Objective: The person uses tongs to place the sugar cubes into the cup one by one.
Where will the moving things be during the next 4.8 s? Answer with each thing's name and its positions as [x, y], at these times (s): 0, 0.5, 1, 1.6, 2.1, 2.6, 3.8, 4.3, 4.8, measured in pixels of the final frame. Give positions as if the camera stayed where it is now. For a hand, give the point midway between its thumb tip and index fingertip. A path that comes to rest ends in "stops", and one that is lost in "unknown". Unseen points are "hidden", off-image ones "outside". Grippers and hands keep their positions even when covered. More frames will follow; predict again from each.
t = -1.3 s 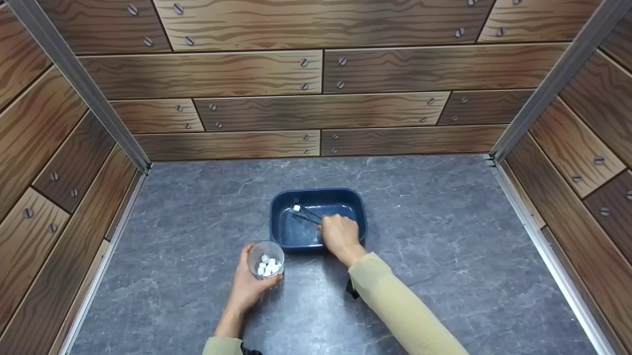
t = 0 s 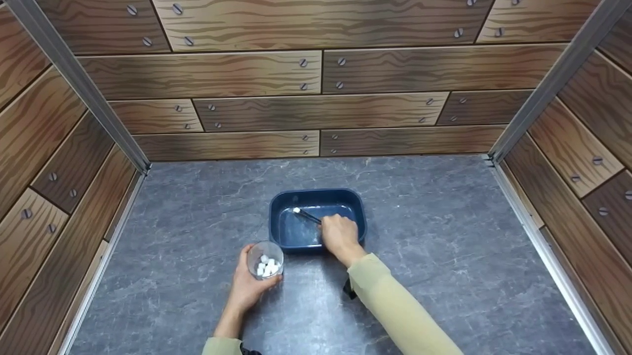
metal tongs: [312, 218] [313, 219] [320, 219] [315, 225] [299, 254] [293, 262] [359, 228] [395, 226] [396, 241]
white sugar cube: [296, 210] [296, 210] [302, 208] [292, 213] [271, 244] hidden hidden hidden hidden
right hand: [332, 230] [334, 232] [342, 234] [338, 242] [326, 267] [321, 276] [375, 244] [407, 242] [413, 255]

